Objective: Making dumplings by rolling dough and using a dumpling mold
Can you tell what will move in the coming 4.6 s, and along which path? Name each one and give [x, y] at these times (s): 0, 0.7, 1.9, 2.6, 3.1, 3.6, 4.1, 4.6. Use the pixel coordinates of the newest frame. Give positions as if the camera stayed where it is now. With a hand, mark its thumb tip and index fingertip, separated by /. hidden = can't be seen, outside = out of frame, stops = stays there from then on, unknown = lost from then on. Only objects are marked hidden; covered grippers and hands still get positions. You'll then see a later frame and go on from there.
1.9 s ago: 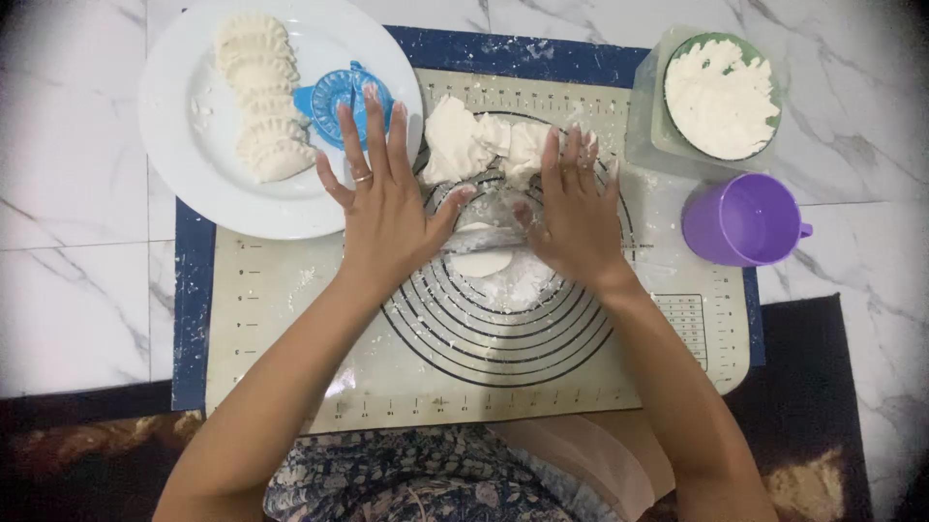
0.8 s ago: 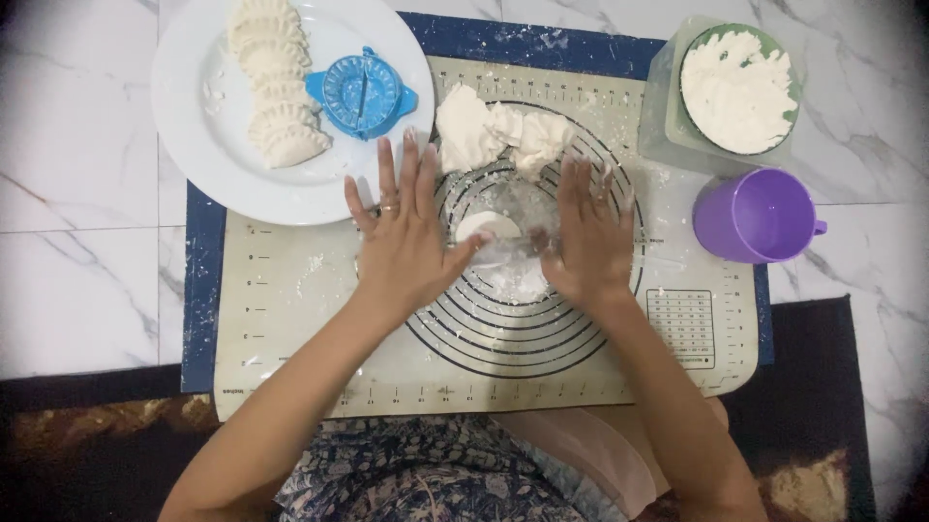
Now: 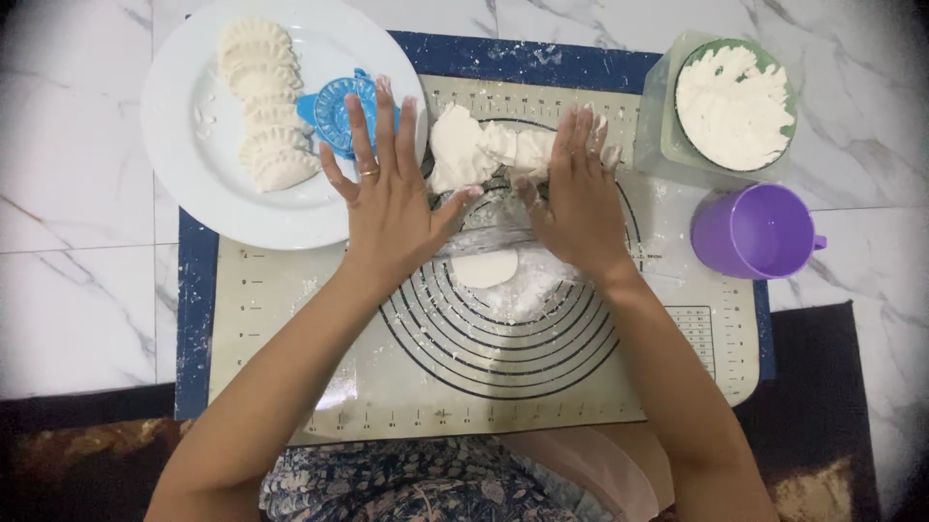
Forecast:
metal rolling pin: [491, 238] [495, 265] [487, 238] [489, 245] [492, 273] [531, 212] [603, 145] [594, 146]
left hand: [481, 189]/[407, 100] [487, 249]/[426, 161] [486, 200]/[409, 106] [481, 214]/[425, 129] [491, 256]/[431, 170] [439, 175]/[403, 116] [500, 240]/[448, 135] [496, 237]/[448, 142]
right hand: [514, 181]/[571, 112] [523, 236]/[575, 162] [512, 187]/[570, 117] [513, 200]/[572, 130] [511, 253]/[564, 172] [610, 250]/[601, 237] [639, 223]/[656, 204] [622, 216]/[647, 196]

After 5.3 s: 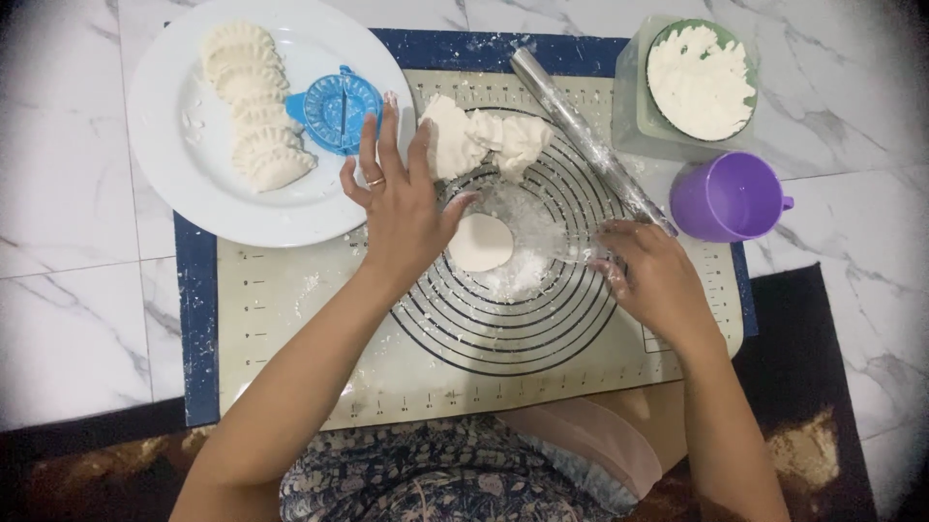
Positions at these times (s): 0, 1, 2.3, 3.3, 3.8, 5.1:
round dough wrapper: [480, 242] [486, 242] [463, 172] [515, 208] [505, 225] [508, 181]
blue dumpling mold: [341, 112] [341, 112] [341, 112] [341, 112] [343, 107] [383, 126]
left hand: [477, 200]/[426, 130] [497, 242]/[484, 187] [471, 188]/[464, 179] [366, 112]/[295, 93] [399, 132]/[284, 95] [378, 131]/[376, 134]
right hand: [594, 268]/[595, 238] [556, 248]/[546, 238] [500, 214]/[510, 171] [494, 194]/[495, 171] [496, 228]/[496, 197] [512, 175]/[512, 161]

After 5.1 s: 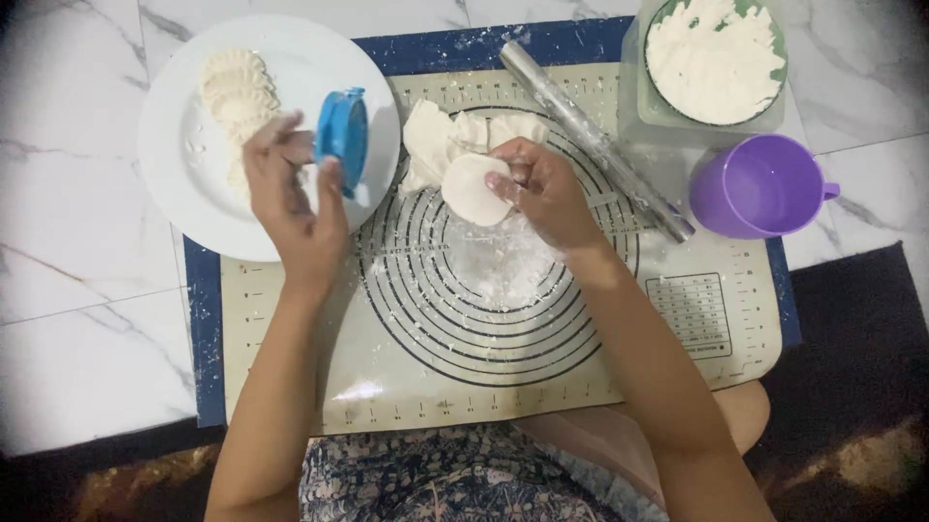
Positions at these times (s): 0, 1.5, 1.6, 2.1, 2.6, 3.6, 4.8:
round dough wrapper: [478, 188] [457, 194] [458, 194] [458, 193] [464, 197] [463, 185] [439, 167]
blue dumpling mold: [341, 141] [458, 190] [456, 187] [459, 188] [467, 187] [464, 179] [438, 181]
left hand: [322, 150]/[325, 152] [446, 204]/[431, 174] [456, 211]/[432, 174] [454, 209]/[432, 172] [456, 209]/[438, 171] [449, 207]/[423, 154] [447, 209]/[424, 163]
right hand: [487, 181]/[488, 165] [473, 186]/[484, 165] [474, 181]/[486, 162] [468, 179]/[486, 162] [475, 173]/[495, 131] [468, 179]/[473, 161] [444, 231]/[445, 184]

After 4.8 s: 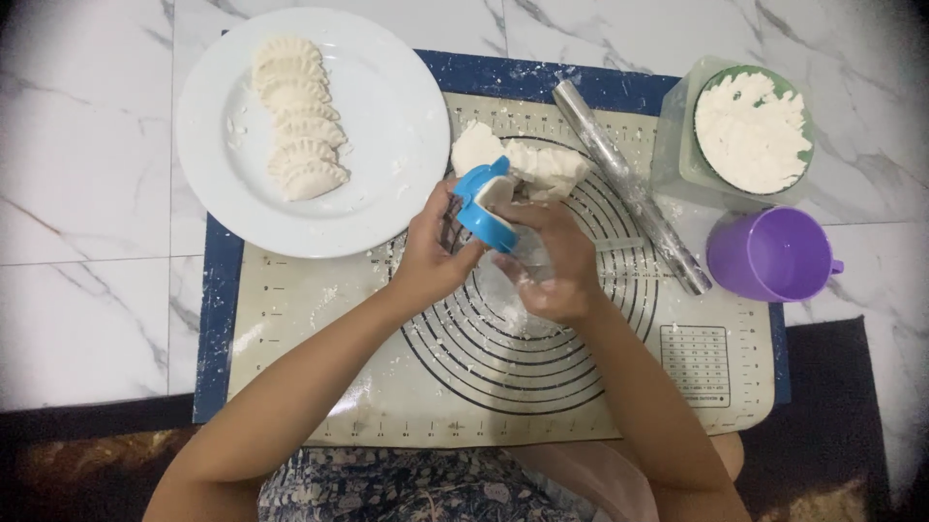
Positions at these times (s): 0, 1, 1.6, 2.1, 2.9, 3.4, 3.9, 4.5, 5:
round dough wrapper: [495, 194] [526, 273] [525, 275] [494, 244] [445, 196] [460, 215] [462, 230] hidden hidden
blue dumpling mold: [485, 206] [542, 266] [544, 265] [493, 224] [440, 198] [457, 216] [462, 230] [460, 231] [461, 199]
left hand: [492, 234]/[477, 187] [544, 287]/[541, 259] [538, 287]/[527, 261] [488, 230]/[489, 199] [422, 195]/[430, 170] [443, 220]/[451, 195] [467, 251]/[466, 222] [475, 245]/[470, 246] [460, 212]/[448, 171]
right hand: [494, 257]/[502, 213] [614, 212]/[550, 233] [610, 203]/[562, 234] [513, 235]/[502, 198] [487, 242]/[481, 232] [474, 260]/[501, 201] [496, 258]/[510, 211] [494, 251]/[503, 233] [502, 228]/[504, 201]

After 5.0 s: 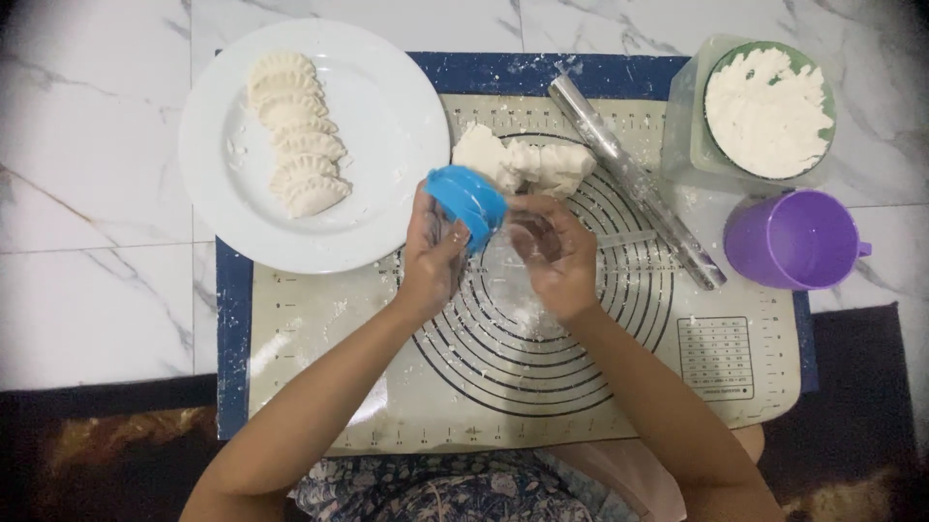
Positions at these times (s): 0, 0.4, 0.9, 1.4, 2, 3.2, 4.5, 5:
round dough wrapper: hidden hidden [481, 222] [487, 219] [488, 217] [445, 192] [452, 199] [452, 200]
blue dumpling mold: [466, 204] [475, 214] [480, 219] [487, 218] [488, 217] [442, 190] [445, 197] [444, 198]
thin clear plastic tool: [615, 239] [615, 239] [615, 239] [615, 239] hidden [499, 209] stops
left hand: [466, 218]/[452, 176] [497, 239]/[475, 168] [485, 238]/[491, 192] [492, 233]/[497, 193] [495, 229]/[499, 201] [435, 199]/[435, 173] [442, 208]/[438, 192] [446, 211]/[437, 191]
right hand: [509, 231]/[510, 204] [506, 236]/[512, 219] [510, 241]/[517, 230] [522, 221]/[520, 209] [526, 218]/[521, 201] [522, 239]/[499, 204] [516, 245]/[513, 217] [519, 239]/[519, 218]

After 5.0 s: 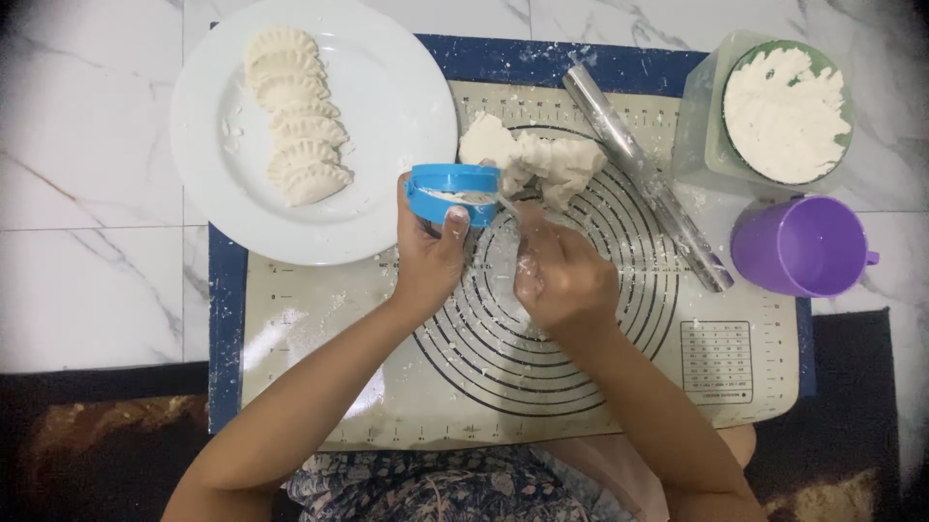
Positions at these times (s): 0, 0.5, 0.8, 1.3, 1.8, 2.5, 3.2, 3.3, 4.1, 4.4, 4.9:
round dough wrapper: [462, 197] [468, 208] [464, 201] [464, 200] [471, 204] [483, 205] [475, 204] [476, 204] [445, 215] [463, 212] [459, 210]
left hand: [456, 209]/[445, 186] [483, 218]/[448, 195] [477, 208]/[455, 183] [473, 209]/[465, 186] [481, 215]/[476, 190] [458, 194]/[462, 165] [451, 189]/[451, 157] [450, 191]/[447, 156] [464, 220]/[458, 149] [471, 234]/[457, 150] [458, 225]/[452, 147]
right hand: [528, 239]/[529, 217] [528, 244]/[528, 222] [537, 241]/[531, 208] [533, 244]/[524, 206] [529, 232]/[522, 208] [555, 235]/[533, 213] [545, 218]/[529, 213] [546, 218]/[528, 209] [525, 241]/[507, 228] [539, 236]/[524, 215] [537, 221]/[513, 213]

